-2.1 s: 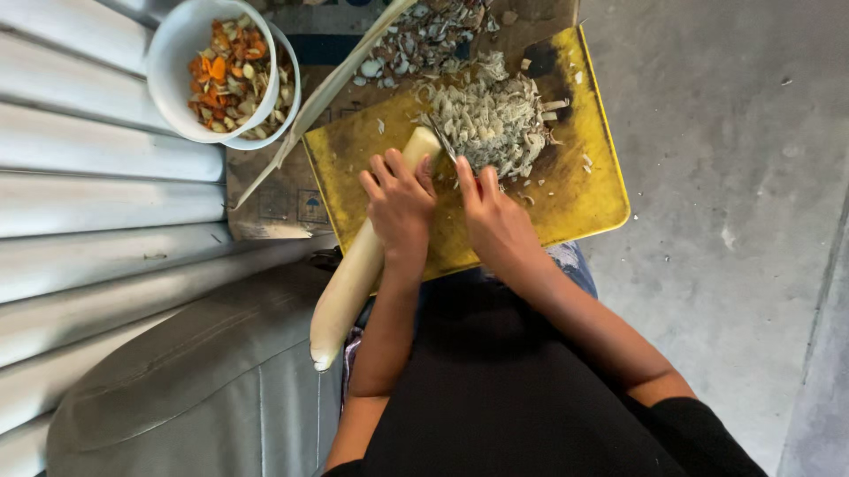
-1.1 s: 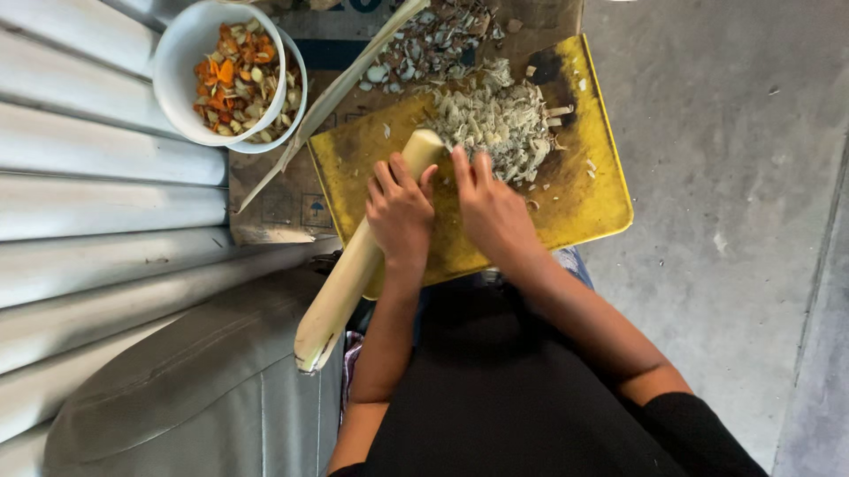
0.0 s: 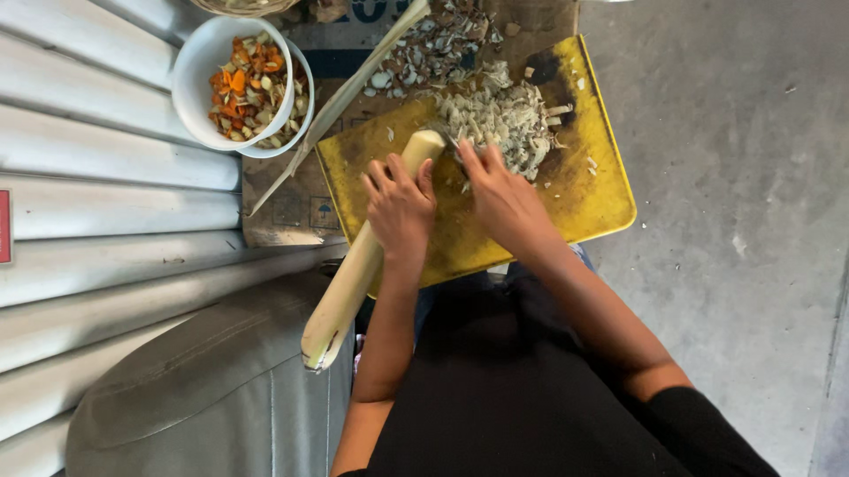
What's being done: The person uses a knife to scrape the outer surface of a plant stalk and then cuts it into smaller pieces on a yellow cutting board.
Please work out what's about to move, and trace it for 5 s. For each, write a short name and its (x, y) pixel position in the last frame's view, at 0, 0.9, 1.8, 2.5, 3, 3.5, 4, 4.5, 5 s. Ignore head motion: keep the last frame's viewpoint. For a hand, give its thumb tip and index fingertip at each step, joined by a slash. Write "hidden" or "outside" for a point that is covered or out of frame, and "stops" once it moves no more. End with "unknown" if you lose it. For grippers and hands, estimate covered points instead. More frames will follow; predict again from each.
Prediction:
small knife with red and black handle: (458, 148) (443, 146) (448, 148) (448, 155) (456, 168) (470, 189) (472, 177) (454, 146) (450, 165)
left hand: (428, 160)/(396, 166) (416, 157)/(395, 173) (408, 161)/(401, 176) (409, 161)/(403, 176) (406, 165)/(403, 177) stops
right hand: (482, 191)/(466, 138) (469, 192)/(459, 142) (475, 197)/(461, 142) (471, 202)/(460, 153) (479, 216)/(467, 170) (501, 238)/(485, 185) (506, 231)/(485, 178) (479, 197)/(465, 141) (477, 215)/(464, 169)

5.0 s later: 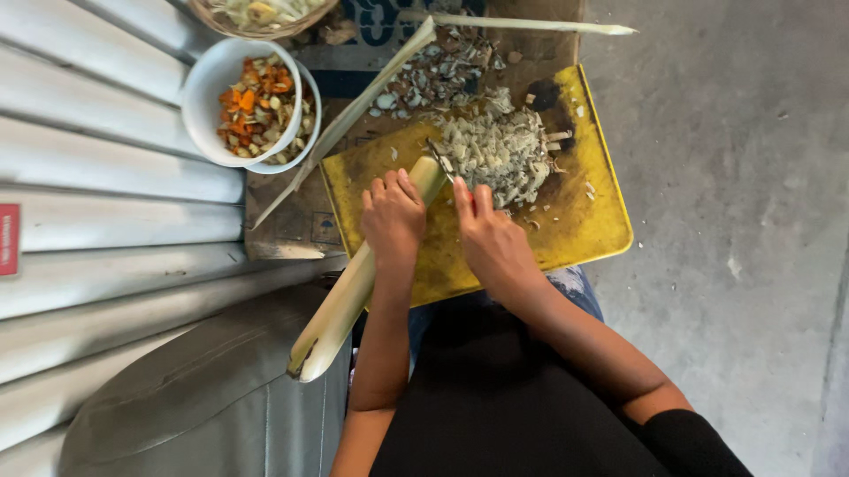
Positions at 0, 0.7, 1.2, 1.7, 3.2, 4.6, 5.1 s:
small knife with red and black handle: (451, 176) (449, 181) (466, 195) (478, 175) (495, 184) (465, 175) (485, 192)
left hand: (402, 172)/(398, 183) (396, 169)/(394, 181) (399, 165)/(397, 179) (437, 185)/(408, 192) (435, 178)/(406, 188) (435, 174)/(400, 178) (440, 191)/(406, 183)
right hand: (477, 227)/(465, 181) (475, 234)/(461, 182) (499, 251)/(481, 195) (501, 212)/(486, 175) (521, 222)/(502, 179) (499, 216)/(478, 170) (518, 245)/(500, 190)

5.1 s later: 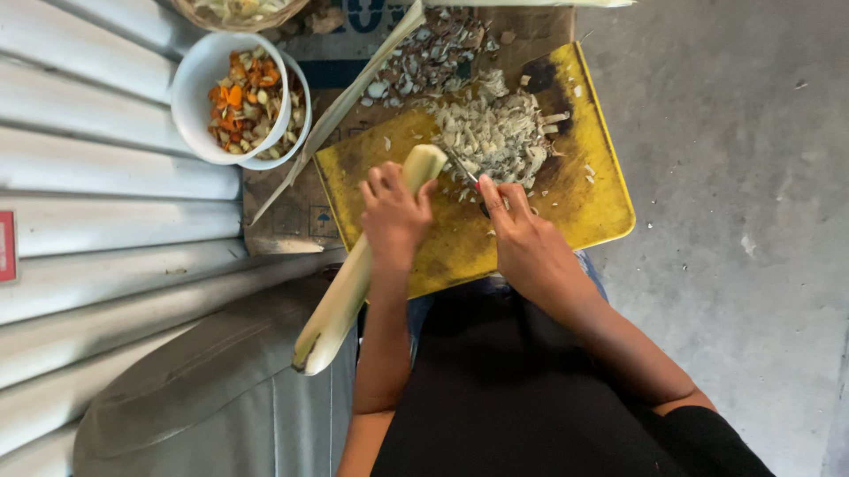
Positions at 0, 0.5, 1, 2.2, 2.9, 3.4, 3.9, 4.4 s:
small knife with red and black handle: (474, 180) (449, 160) (448, 187) (437, 159) (450, 184) (459, 172) (441, 155) (447, 155)
left hand: (431, 180)/(396, 174) (436, 174)/(397, 173) (425, 168)/(393, 168) (429, 181)/(390, 174) (431, 184)/(394, 158) (434, 186)/(399, 158) stops
right hand: (509, 233)/(489, 177) (464, 207)/(459, 155) (471, 241)/(460, 184) (461, 220)/(451, 164) (476, 237)/(460, 186) (489, 220)/(470, 172) (470, 203)/(454, 157) (467, 193)/(456, 146)

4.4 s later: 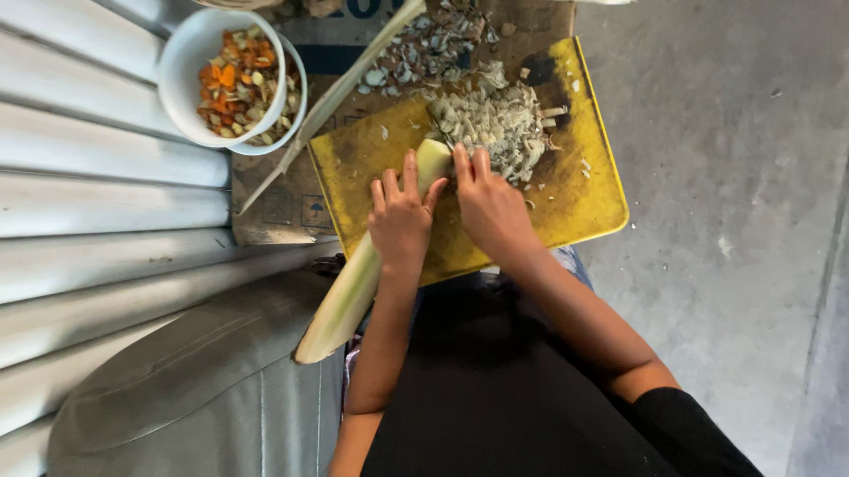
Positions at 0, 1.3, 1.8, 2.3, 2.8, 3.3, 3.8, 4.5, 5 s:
small knife with red and black handle: (454, 150) (462, 163) (478, 177) (472, 180) (479, 177) (457, 152) (450, 151) (453, 150) (460, 154)
right hand: (473, 189)/(463, 141) (488, 212)/(475, 163) (505, 222)/(485, 172) (504, 232)/(484, 178) (506, 224)/(491, 174) (483, 196)/(467, 147) (477, 200)/(464, 151) (479, 197)/(464, 146) (485, 199)/(472, 151)

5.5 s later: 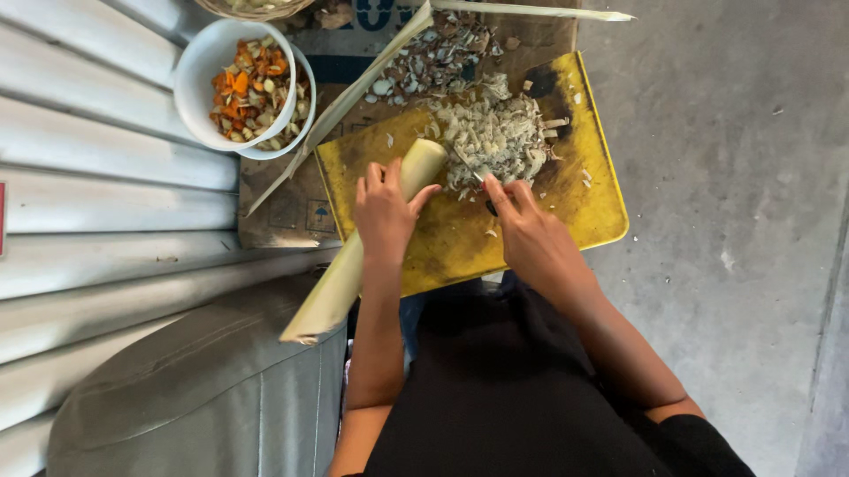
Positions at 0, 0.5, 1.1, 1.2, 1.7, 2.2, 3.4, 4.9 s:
small knife with red and black handle: (480, 179) (450, 163) (464, 160) (462, 159) (470, 172) (485, 180) (469, 169) (461, 149)
left hand: (438, 188)/(396, 159) (435, 179)/(402, 151) (447, 181)/(414, 160) (447, 181)/(415, 162) (447, 181)/(414, 156) (449, 183)/(416, 156) (451, 172)/(411, 158) (441, 159)/(408, 144)
right hand: (512, 225)/(492, 180) (474, 214)/(464, 163) (479, 203)/(472, 154) (481, 203)/(472, 152) (497, 222)/(479, 169) (517, 222)/(492, 179) (495, 216)/(481, 166) (475, 197)/(467, 144)

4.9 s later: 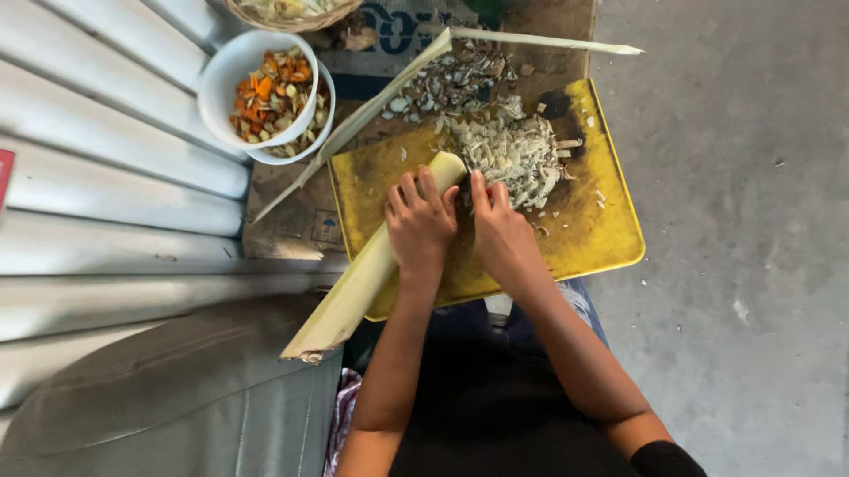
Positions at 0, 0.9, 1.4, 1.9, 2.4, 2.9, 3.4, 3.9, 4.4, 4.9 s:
small knife with red and black handle: (472, 172) (459, 172) (468, 167) (462, 173) (479, 198) (476, 184) (481, 189) (465, 181) (469, 191) (480, 180)
left hand: (452, 182)/(420, 168) (445, 181)/(415, 171) (445, 178)/(414, 172) (444, 179)/(415, 177) (445, 176)/(414, 178) (446, 180)/(415, 171) (441, 175)/(412, 171) (437, 171)/(410, 173) (439, 169)/(405, 166) (443, 179)/(410, 170)
right hand: (486, 221)/(479, 168) (478, 232)/(467, 175) (486, 219)/(476, 163) (479, 230)/(471, 175) (500, 247)/(490, 196) (507, 242)/(486, 186) (512, 240)/(491, 187) (486, 242)/(476, 187) (491, 250)/(482, 193) (504, 234)/(491, 181)

